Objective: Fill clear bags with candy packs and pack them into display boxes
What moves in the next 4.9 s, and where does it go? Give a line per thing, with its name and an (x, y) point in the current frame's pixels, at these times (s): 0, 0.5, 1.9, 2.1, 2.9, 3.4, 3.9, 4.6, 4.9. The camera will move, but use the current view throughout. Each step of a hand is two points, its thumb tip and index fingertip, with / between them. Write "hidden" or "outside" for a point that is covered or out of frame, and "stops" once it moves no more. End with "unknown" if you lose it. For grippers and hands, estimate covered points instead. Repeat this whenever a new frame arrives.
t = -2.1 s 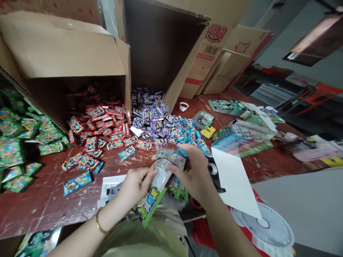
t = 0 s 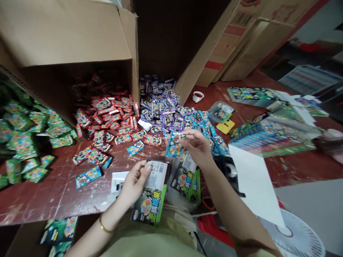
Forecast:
clear bag with green and black card: (152, 193) (146, 202) (135, 201) (134, 199) (133, 202) (130, 200) (131, 206) (105, 211) (89, 212)
blue candy pack: (175, 144) (157, 164) hidden hidden hidden hidden hidden hidden hidden
red candy pack: hidden hidden hidden hidden (148, 141) (146, 139) (135, 166) hidden hidden
left hand: (151, 166)/(151, 167) (145, 172)/(149, 174) (131, 171)/(133, 174) (129, 172)/(132, 175) (126, 175)/(131, 174) (128, 171)/(130, 172) (126, 176)/(132, 182) (97, 179)/(112, 180) (75, 188)/(93, 186)
right hand: (178, 140)/(180, 135) (152, 152)/(153, 156) (141, 147)/(142, 143) (139, 141)/(140, 137) (148, 153)/(147, 148) (152, 135)/(151, 125) (129, 165)/(126, 162) (111, 175)/(117, 176) (87, 180)/(97, 181)

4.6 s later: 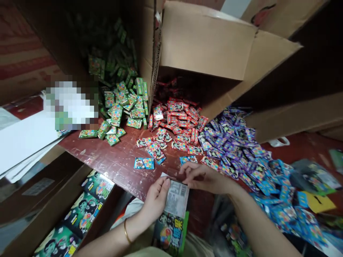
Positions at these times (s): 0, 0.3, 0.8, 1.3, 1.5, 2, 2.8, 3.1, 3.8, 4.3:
clear bag with green and black card: (173, 216) (154, 203) (115, 190) (127, 188) (162, 192) (246, 253) outside outside (228, 247) (225, 203)
green candy pack: hidden hidden (113, 136) (156, 136) (179, 136) (220, 188) hidden hidden hidden hidden
left hand: (172, 179)/(176, 185) (152, 175)/(157, 179) (90, 172)/(98, 167) (107, 163)/(114, 160) (146, 158)/(151, 160) (204, 190)/(200, 195) (201, 198)/(201, 198) (210, 205)/(204, 200) (201, 200)/(200, 196) (168, 178)/(174, 174)
right hand: (187, 184)/(185, 186) (167, 176)/(168, 179) (115, 131)/(118, 124) unknown

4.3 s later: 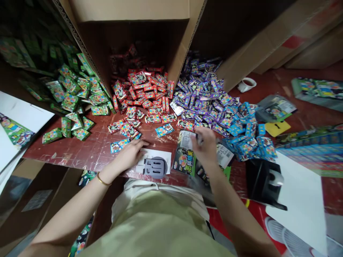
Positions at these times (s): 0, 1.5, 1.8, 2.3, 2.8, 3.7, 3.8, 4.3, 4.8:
clear bag with green and black card: (185, 152) (184, 142) stops
white sticker sheet: (154, 161) (149, 167) (148, 161) (149, 162) (147, 153) (145, 161) (146, 159) (146, 157) (144, 152)
left hand: (144, 151)/(150, 146) (141, 154)/(138, 154) (138, 149)/(134, 157) (140, 153)/(136, 157) (135, 154)/(131, 151) (131, 149)/(130, 146) (132, 149)/(131, 146) (132, 149)/(130, 147) (131, 154)/(129, 149)
right hand: (188, 139)/(189, 132) (162, 149)/(162, 154) (164, 148)/(166, 154) (161, 149)/(163, 151) (167, 153)/(166, 154) (161, 151)/(163, 152) (161, 150)/(163, 151) (162, 146)/(164, 151) (167, 147)/(164, 147)

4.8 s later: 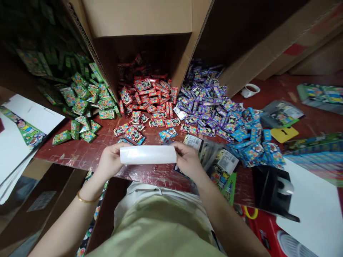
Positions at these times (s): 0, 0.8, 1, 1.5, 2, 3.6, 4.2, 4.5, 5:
clear bag with green and black card: (191, 146) (191, 146) (191, 146) (191, 146) (191, 146) (191, 146) (191, 146) (195, 156) (207, 168)
white sticker sheet: (148, 155) (144, 163) (143, 163) (145, 168) (145, 165) (153, 165) stops
gray slotted plastic plate: (168, 142) (168, 148) (170, 147) (144, 174) (145, 173) (149, 167) (155, 167) (154, 170) (154, 170)
left hand: (136, 156)/(134, 152) (138, 159)/(135, 157) (138, 159)/(135, 158) (139, 160)/(138, 159) (141, 158)/(141, 153) (153, 174)/(155, 163) (156, 173)/(158, 161) (188, 159)/(183, 147) (197, 153)/(192, 151)
right hand: (171, 150)/(168, 151) (170, 155)/(171, 150) (170, 152)/(172, 148) (150, 181)/(147, 180) (153, 173)/(153, 168) (162, 156)/(161, 157) (178, 148)/(176, 138) unknown

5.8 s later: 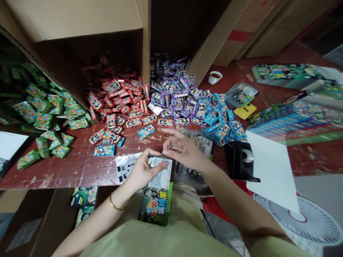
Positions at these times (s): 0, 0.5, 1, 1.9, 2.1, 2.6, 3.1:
clear bag with green and black card: (156, 191) (158, 192) (166, 142) (155, 184) stops
left hand: (166, 163)/(159, 157) (168, 163)/(158, 152) (121, 160)/(142, 142) (152, 158)/(146, 156) (154, 161)/(151, 158) (154, 157)/(154, 159) (153, 150)/(153, 158)
right hand: (164, 151)/(160, 141) (161, 156)/(154, 145) (186, 140)/(189, 130) (165, 160)/(183, 144) (162, 159)/(177, 141) (165, 155)/(167, 140) (165, 156)/(170, 140)

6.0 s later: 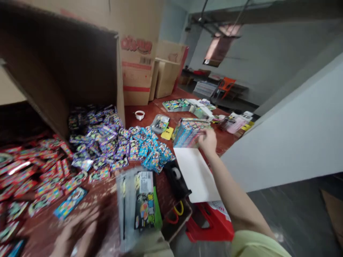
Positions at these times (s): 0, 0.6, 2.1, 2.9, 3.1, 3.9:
clear bag with green and black card: (144, 200) (143, 202) (92, 252) (82, 250) outside outside
blue candy pack: hidden hidden hidden (152, 158) (163, 154) (91, 214)
right hand: (202, 135)/(199, 131) (137, 179)/(142, 175) (105, 213)/(117, 208) (150, 157)/(152, 153) (161, 150)/(166, 150) (87, 212)/(87, 208)

